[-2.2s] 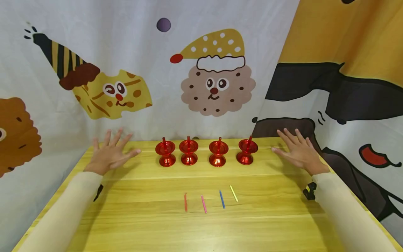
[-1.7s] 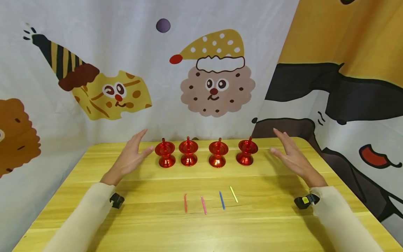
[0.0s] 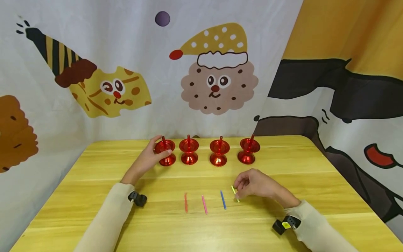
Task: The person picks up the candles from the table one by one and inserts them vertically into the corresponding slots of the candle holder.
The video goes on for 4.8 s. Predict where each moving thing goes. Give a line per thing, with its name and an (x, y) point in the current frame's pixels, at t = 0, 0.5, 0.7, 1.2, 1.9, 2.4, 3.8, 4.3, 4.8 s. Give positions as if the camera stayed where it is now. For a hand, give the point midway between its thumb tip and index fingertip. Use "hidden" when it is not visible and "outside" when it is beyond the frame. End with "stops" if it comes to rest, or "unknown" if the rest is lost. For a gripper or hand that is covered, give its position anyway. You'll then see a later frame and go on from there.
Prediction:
yellow candle: (236, 194) (235, 193) (235, 191) (235, 190) (236, 188) (229, 181) (169, 133) (163, 134) (162, 137)
right hand: (237, 194) (236, 196) (237, 196) (238, 194) (239, 192) (232, 184) (170, 137) (164, 135) (162, 138)

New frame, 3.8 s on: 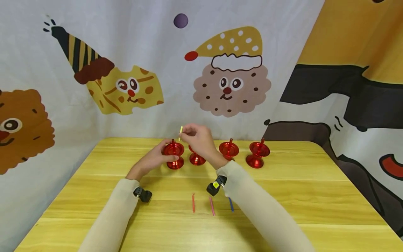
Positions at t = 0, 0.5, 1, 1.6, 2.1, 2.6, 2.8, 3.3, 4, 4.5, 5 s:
yellow candle: (181, 133) (174, 134) stops
right hand: (181, 136) (175, 135) (173, 138) (173, 139) (173, 138) (174, 138) (173, 138) (174, 140) (172, 137) (173, 138) (186, 145)

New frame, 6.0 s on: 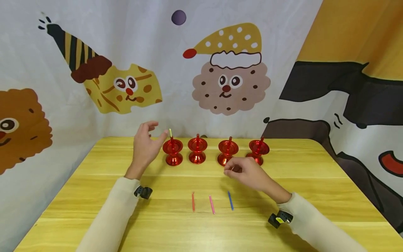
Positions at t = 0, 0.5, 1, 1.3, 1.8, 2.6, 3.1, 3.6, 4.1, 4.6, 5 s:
blue candle: (230, 201) (230, 201) (230, 201) (230, 201) (234, 199) (235, 194) (236, 196) (231, 184) (218, 166) (206, 146) (204, 136)
left hand: (164, 128) (192, 139) (199, 145) stops
right hand: (226, 174) (236, 181) (235, 187) (237, 197) (233, 203) (239, 197) (242, 197) (236, 188) (221, 171) (208, 152) (203, 140)

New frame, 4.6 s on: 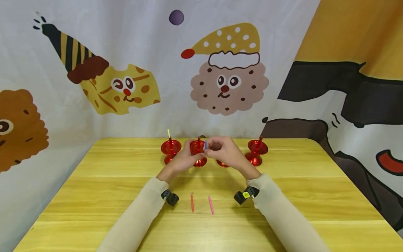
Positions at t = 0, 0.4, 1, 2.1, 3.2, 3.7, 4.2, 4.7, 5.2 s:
blue candle: (205, 147) (203, 136) (202, 131) (200, 132) stops
left hand: (199, 146) (199, 146) (199, 146) (199, 146) (197, 145) (198, 144) (197, 145) (216, 157) (219, 161)
right hand: (206, 152) (202, 140) (201, 131) (199, 135) (207, 139) (217, 172) (220, 187) (217, 199) (213, 209)

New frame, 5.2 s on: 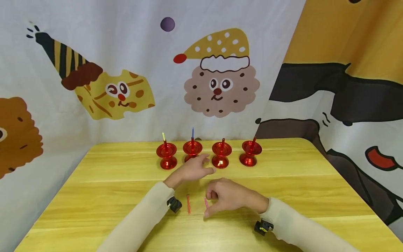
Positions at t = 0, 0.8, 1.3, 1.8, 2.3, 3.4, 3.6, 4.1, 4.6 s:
pink candle: (207, 204) (211, 201) (212, 200) (220, 192) (229, 150) (227, 129) (228, 131) (225, 133) (223, 134)
left hand: (214, 162) (219, 151) (222, 148) stops
right hand: (208, 210) (217, 204) (219, 201) (226, 193) (233, 158) (228, 133) (227, 134) (224, 137) (223, 138)

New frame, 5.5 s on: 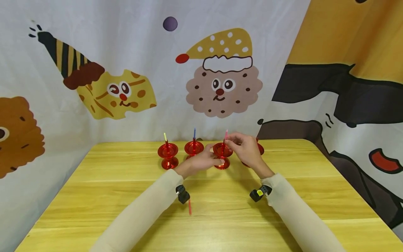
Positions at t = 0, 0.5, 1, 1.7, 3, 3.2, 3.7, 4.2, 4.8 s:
orange-red candle: (190, 206) (190, 206) (190, 206) (196, 200) (251, 157) (257, 147) (261, 137) (262, 133) (259, 136)
left hand: (220, 152) (218, 153) (217, 153) (216, 154) (238, 169) (245, 165) (251, 159) (253, 150) (253, 146)
right hand: (226, 141) (217, 172) (195, 210) (201, 204) (255, 164) (260, 153) (262, 140) (262, 134) (261, 134)

